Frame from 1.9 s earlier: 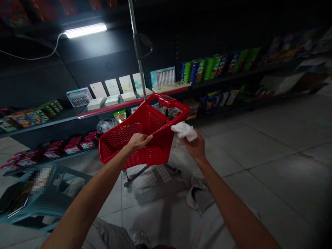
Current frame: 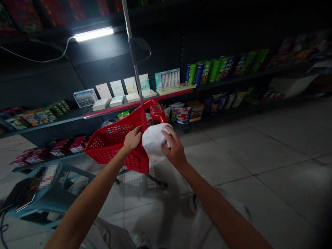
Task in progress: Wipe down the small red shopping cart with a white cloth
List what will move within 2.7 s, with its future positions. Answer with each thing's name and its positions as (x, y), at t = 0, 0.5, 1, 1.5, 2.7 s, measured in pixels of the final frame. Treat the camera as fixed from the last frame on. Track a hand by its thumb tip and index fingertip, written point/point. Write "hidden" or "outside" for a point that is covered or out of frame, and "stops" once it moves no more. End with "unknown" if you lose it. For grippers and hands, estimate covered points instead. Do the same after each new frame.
small red shopping cart: (127, 144) (130, 145) (134, 138) (136, 141) (135, 141)
white cloth: (156, 141) (158, 146) (142, 158) (153, 135) (155, 132)
left hand: (140, 133)/(143, 126) (136, 140)/(142, 132) (126, 146)/(136, 139) (121, 146)/(131, 140) unknown
right hand: (167, 141)/(160, 131) (170, 142)/(162, 131) (145, 163)/(145, 144) (161, 133)/(156, 125) (162, 130)/(157, 124)

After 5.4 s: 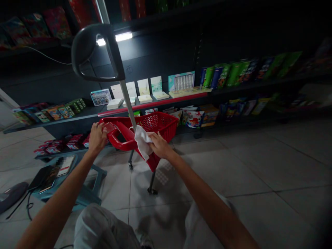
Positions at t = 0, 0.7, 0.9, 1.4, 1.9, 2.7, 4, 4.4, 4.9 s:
small red shopping cart: (145, 136) (142, 138) (142, 140) (141, 142) (142, 143) (142, 143) (136, 142) stops
white cloth: (143, 142) (148, 144) (148, 145) (175, 125) (145, 133) (147, 132) (149, 146) stops
left hand: (106, 129)/(107, 123) (146, 142)/(144, 138) (144, 141)/(140, 139) (146, 147)/(139, 145) (148, 141)/(144, 142) (135, 126)/(137, 126) (134, 141)/(132, 139) (135, 144)/(137, 140) (134, 143)/(135, 139)
right hand: (149, 142)/(144, 136) (153, 142)/(147, 136) (155, 141)/(150, 136) (180, 125)/(186, 121) (149, 139)/(153, 125) unknown

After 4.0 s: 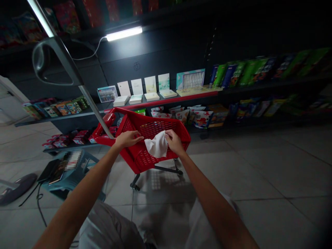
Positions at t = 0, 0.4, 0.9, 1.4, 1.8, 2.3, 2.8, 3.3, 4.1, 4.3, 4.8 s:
white cloth: (157, 145) (155, 145) (156, 143) (150, 143) (153, 141) (154, 141) (162, 144) (178, 141) (189, 130) (182, 133) (180, 133)
left hand: (143, 138)/(140, 137) (144, 141)/(145, 137) (142, 141)/(143, 137) (143, 134)/(143, 134) (142, 128)/(141, 128) (143, 136)/(144, 130) (148, 135)/(144, 138) (143, 144)/(140, 142) (149, 145)/(143, 143) (152, 145)/(144, 143) (153, 145)/(144, 142)
right hand: (165, 136)/(164, 133) (161, 139)/(158, 132) (172, 140)/(170, 134) (156, 140)/(156, 137) (161, 132)/(161, 135) (166, 135)/(162, 130) (156, 142)/(153, 138) (184, 137)/(180, 134) (191, 126)/(181, 124) (190, 126)/(177, 126) (186, 124)/(178, 123)

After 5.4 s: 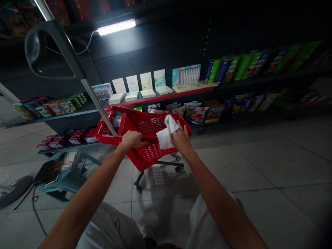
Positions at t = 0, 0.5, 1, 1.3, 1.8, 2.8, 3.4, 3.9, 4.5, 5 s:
small red shopping cart: (146, 138) (145, 138) (145, 137) (146, 137) (149, 134) (156, 132) (152, 134) stops
white cloth: (168, 133) (162, 137) (182, 132) (193, 133) (171, 139) (150, 159) (196, 136) (174, 145) (147, 155) (186, 135)
left hand: (148, 143)/(140, 140) (148, 143)/(140, 140) (146, 141)/(140, 139) (147, 141)/(141, 139) (154, 137)/(145, 138) (157, 135)/(152, 137) (153, 135)/(148, 137) (154, 135)/(149, 138) (153, 136)/(150, 137) (157, 137)/(148, 137)
right hand: (174, 136)/(169, 128) (164, 140)/(161, 132) (188, 133)/(185, 129) (196, 134)/(195, 134) (172, 138)/(173, 137) (151, 157)/(152, 156) (194, 138)/(197, 137) unknown

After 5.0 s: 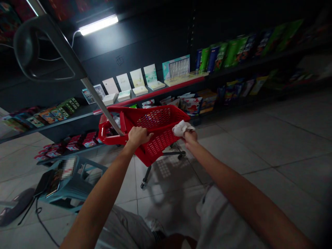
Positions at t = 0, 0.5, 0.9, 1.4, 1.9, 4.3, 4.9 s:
small red shopping cart: (148, 131) (146, 133) (146, 134) (142, 132) (138, 131) (149, 131) (147, 131)
white cloth: (182, 129) (177, 121) (169, 132) (166, 137) (156, 142) (157, 159) (183, 128)
left hand: (153, 133)/(144, 135) (152, 135)/(142, 136) (142, 136)/(136, 137) (130, 134)/(129, 134) (129, 136)/(126, 129) (135, 139)/(135, 135) (137, 139)/(140, 133)
right hand: (182, 129)/(184, 127) (183, 124)/(181, 120) (172, 132)/(170, 130) (168, 137)/(167, 134) (159, 145)/(158, 140) (152, 155)/(154, 158) (187, 128)/(186, 129)

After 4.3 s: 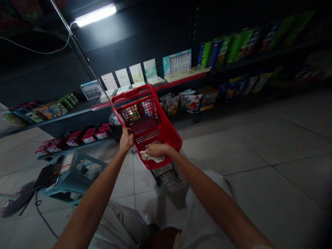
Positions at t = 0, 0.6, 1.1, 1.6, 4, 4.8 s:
small red shopping cart: (146, 128) (145, 128) (139, 128) (134, 128) (141, 128) (141, 130)
white cloth: (153, 156) (180, 126) (167, 142) (156, 157) (170, 129) (168, 127)
right hand: (148, 152)/(151, 155) (184, 125)/(184, 126) unknown

